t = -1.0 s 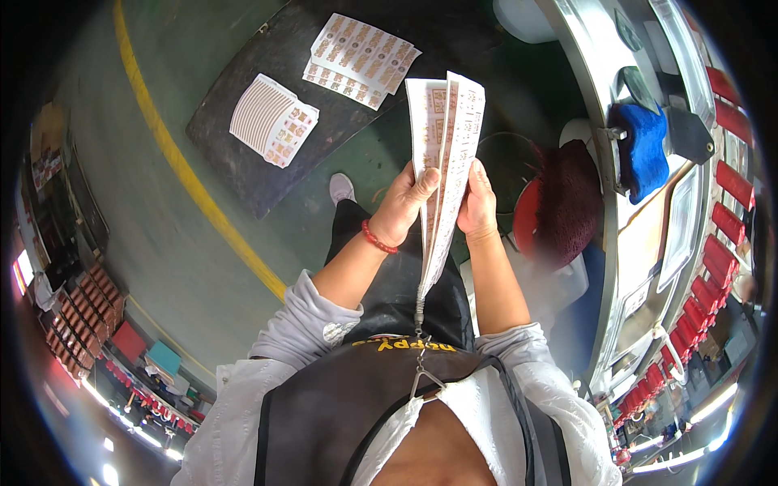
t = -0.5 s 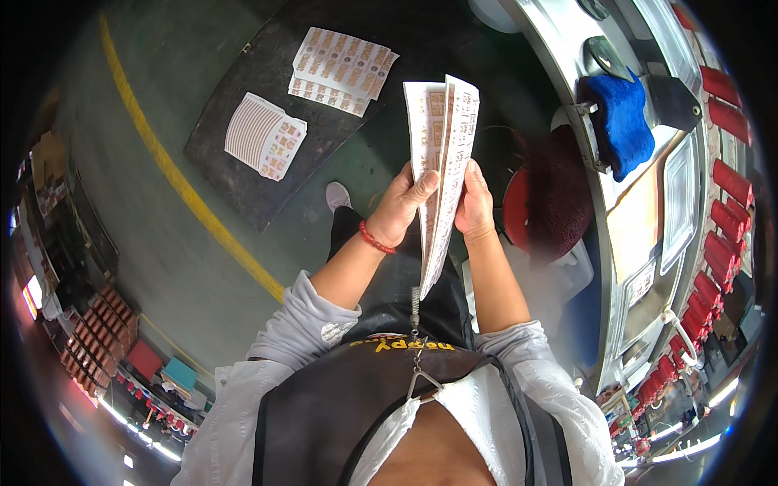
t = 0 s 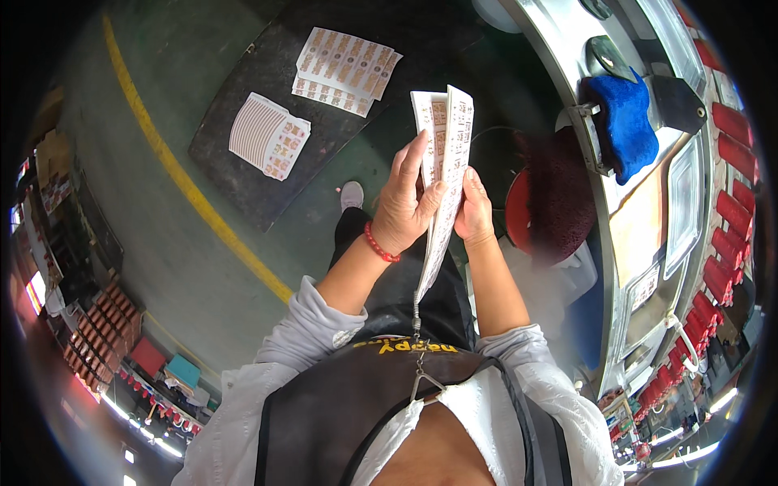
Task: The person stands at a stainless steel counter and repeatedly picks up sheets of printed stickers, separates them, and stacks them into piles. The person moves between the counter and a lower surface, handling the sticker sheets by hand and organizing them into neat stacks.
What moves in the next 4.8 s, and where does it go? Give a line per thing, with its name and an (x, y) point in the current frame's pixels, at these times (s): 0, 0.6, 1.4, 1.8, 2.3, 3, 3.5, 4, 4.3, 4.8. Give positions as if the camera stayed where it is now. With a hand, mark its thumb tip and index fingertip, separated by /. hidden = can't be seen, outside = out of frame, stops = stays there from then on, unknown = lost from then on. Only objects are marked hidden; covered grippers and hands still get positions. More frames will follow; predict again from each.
stack of printed sticker sheets: (442, 170) (440, 177) (436, 181) (436, 180) (435, 182) (431, 182) (430, 181) (429, 186) stops
left hand: (445, 183)/(428, 139) (433, 160)/(423, 120) (429, 161)/(424, 126) (428, 159)/(423, 125) (428, 161)/(420, 127) (425, 163)/(417, 133) (422, 165)/(417, 135) (419, 167)/(415, 139) (417, 167)/(410, 139) (411, 167)/(411, 144)
right hand: (468, 171)/(452, 164) (464, 175)/(449, 168) (460, 175)/(444, 167) (458, 175)/(443, 166) (456, 175)/(442, 167) (457, 175)/(441, 167) (453, 176)/(440, 169) stops

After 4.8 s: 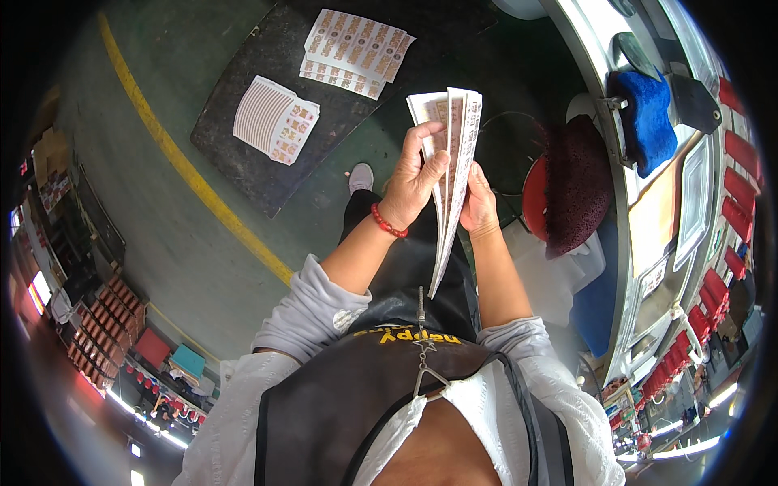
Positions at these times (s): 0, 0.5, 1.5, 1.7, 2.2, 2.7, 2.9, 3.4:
stack of printed sticker sheets: (452, 173) (441, 173) (414, 170) (407, 169) (401, 164) (381, 186) (416, 190) (492, 188)
single printed sticker sheet: hidden hidden hidden hidden (452, 157) (608, 289) (641, 307) (651, 279)
left hand: (445, 154)/(443, 129) (423, 152)/(418, 119) (384, 138)/(386, 134) (371, 143)/(376, 137) (372, 144)/(374, 141) (366, 125)/(386, 111) (402, 137)/(421, 128) (487, 112)/(501, 112)
right hand: (472, 165)/(458, 157) (468, 164)/(453, 160) (450, 158)/(440, 155) (449, 157)/(438, 155) (456, 176)/(447, 171) (636, 313)/(645, 307) (653, 333)/(655, 329) (577, 325)/(574, 325)

